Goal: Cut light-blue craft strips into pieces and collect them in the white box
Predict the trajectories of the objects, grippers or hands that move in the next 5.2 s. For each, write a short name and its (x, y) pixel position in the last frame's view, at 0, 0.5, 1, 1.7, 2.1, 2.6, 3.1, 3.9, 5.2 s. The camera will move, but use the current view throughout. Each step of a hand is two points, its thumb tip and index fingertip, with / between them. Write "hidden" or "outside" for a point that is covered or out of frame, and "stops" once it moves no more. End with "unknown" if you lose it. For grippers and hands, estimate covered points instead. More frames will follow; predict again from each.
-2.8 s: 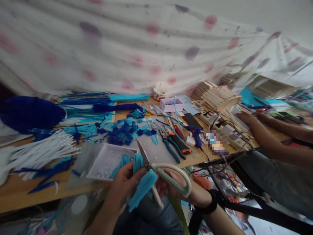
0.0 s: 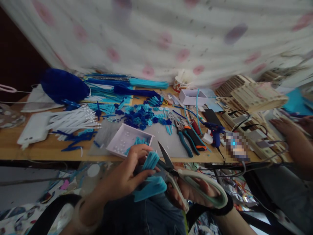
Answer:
bundle of folded light-blue strips: (151, 179) (154, 180) (156, 179) (160, 180) (163, 181) (160, 178) (156, 179) (154, 181) (152, 181)
left hand: (152, 170)/(151, 150) (153, 172)/(155, 157) (161, 162)/(156, 148) (161, 163)/(160, 157) (167, 163)/(163, 158) (164, 161)/(158, 153) (162, 162)/(161, 150) (161, 165)/(155, 176) (157, 165)/(151, 175)
right hand: (202, 180)/(169, 177) (205, 181)/(171, 177) (209, 194)/(169, 175) (213, 194)/(175, 175) (213, 197)/(178, 178) (210, 201)/(178, 185) (204, 213)/(175, 183) (200, 212)/(170, 181) (181, 189)/(160, 188)

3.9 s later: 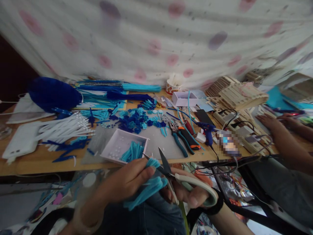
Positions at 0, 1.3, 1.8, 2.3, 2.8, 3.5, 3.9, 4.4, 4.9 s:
white-handled scissors: (174, 178) (167, 179) (164, 179) (162, 175) (171, 155) (176, 153) (184, 151) (192, 150) (198, 150)
bundle of folded light-blue strips: (150, 185) (147, 185) (144, 184) (144, 181) (154, 160) (155, 160) (163, 156) (170, 156) (174, 156)
bunch of short light-blue pieces: hidden hidden hidden hidden (143, 148) (141, 147) (136, 139) (135, 147) (136, 153)
left hand: (155, 167)/(150, 179) (152, 168)/(147, 178) (149, 167)/(145, 176) (148, 166)/(146, 174) (149, 149)/(150, 145) (142, 140)/(148, 145) (144, 139)/(141, 149) (137, 149)/(134, 152) (131, 149)/(131, 151)
right hand: (195, 210)/(165, 183) (176, 190)/(156, 191) (161, 191)/(161, 191) (157, 186)/(159, 188) (152, 165)/(162, 161) (159, 156)/(164, 156) (167, 152)/(169, 152) (175, 154)/(178, 154) (177, 154)/(183, 155)

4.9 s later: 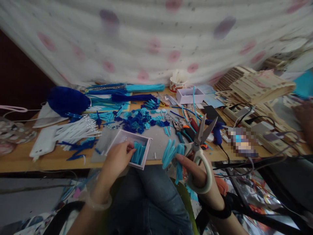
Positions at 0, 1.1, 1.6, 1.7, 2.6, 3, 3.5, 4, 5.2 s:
white-handled scissors: (199, 149) (196, 150) (198, 152) (194, 153) (183, 156) (180, 156) (186, 153) (182, 156) (187, 151)
bundle of folded light-blue strips: (173, 156) (172, 155) (179, 159) (178, 158) (175, 173) (160, 159) (160, 156) (160, 161) (166, 152)
left hand: (133, 149)/(134, 150) (143, 148)/(147, 145) (166, 171)/(174, 164) (165, 169)/(172, 167) (166, 185)/(170, 185) (156, 165)/(157, 167) (164, 158)/(162, 164) (150, 156)/(158, 156) (164, 164)/(171, 162)
right hand: (176, 154)/(183, 154) (175, 153)/(190, 159) (187, 158)/(185, 157) (185, 159)/(182, 159) (177, 165)/(173, 169) (173, 158)/(168, 170) (168, 160)/(176, 155) (166, 162)/(179, 158) (172, 161)/(175, 156)

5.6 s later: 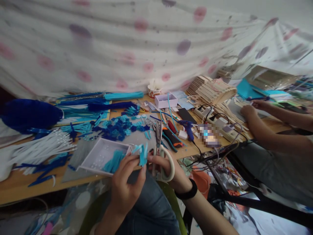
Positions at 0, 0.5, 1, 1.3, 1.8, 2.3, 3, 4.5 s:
white-handled scissors: (159, 149) (160, 148) (156, 151) (156, 150) (155, 152) (165, 145) hidden (176, 139)
bundle of folded light-blue strips: (142, 153) (133, 153) (141, 158) (139, 158) (138, 158) (140, 160) (151, 153) (153, 152)
left hand: (142, 165)/(146, 161) (133, 164)/(135, 158) (140, 167)/(143, 166) (142, 165)/(143, 168) (142, 164)/(142, 169) (138, 169)/(139, 176) (139, 167)/(140, 180) (137, 157)/(139, 161)
right hand: (147, 158)/(150, 155) (152, 152)/(152, 154) (146, 159)/(147, 160) (144, 157)/(147, 158) (138, 165)/(152, 156) (148, 154)/(154, 153) unknown

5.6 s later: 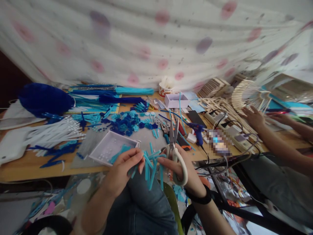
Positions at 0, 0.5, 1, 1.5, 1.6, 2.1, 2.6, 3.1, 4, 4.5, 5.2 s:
white-handled scissors: (173, 149) (164, 158) (167, 153) (169, 150) (172, 145) (164, 134) (152, 132) (157, 128) (169, 152) (172, 138) (170, 130)
bundle of folded light-blue strips: (151, 163) (150, 163) (145, 165) (143, 180) (142, 177) (128, 152) (120, 149) (120, 147) (150, 145) (133, 147) (124, 150)
single bent light-blue strip: hidden hidden (163, 160) (162, 152) (162, 148) (166, 150) (156, 148) stops
left hand: (148, 153)/(143, 165) (149, 146)/(144, 157) (144, 150)/(138, 159) (144, 161)/(135, 172) (141, 162)/(135, 174) (133, 156)/(134, 155) (124, 157)/(128, 157) (125, 154)/(128, 157) (153, 154)/(153, 154) (142, 155)/(141, 152) (132, 160)/(133, 156)
right hand: (157, 159)/(166, 156) (152, 174)/(160, 161) (154, 168)/(162, 158) (158, 154)/(169, 151) (159, 150)/(171, 148) (165, 139)/(170, 137) (155, 140)/(159, 137) (153, 135)/(160, 139) (154, 159)/(165, 154) (166, 142)/(174, 145) (173, 135)/(175, 133)

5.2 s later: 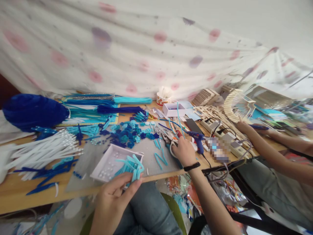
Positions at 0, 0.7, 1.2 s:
bundle of folded light-blue strips: (133, 166) (138, 162) (150, 166)
left hand: (143, 178)/(142, 173) (147, 169)/(147, 167) (158, 175)/(159, 173)
right hand: (176, 144)/(177, 143) (160, 162)/(160, 166) (159, 179)/(158, 185)

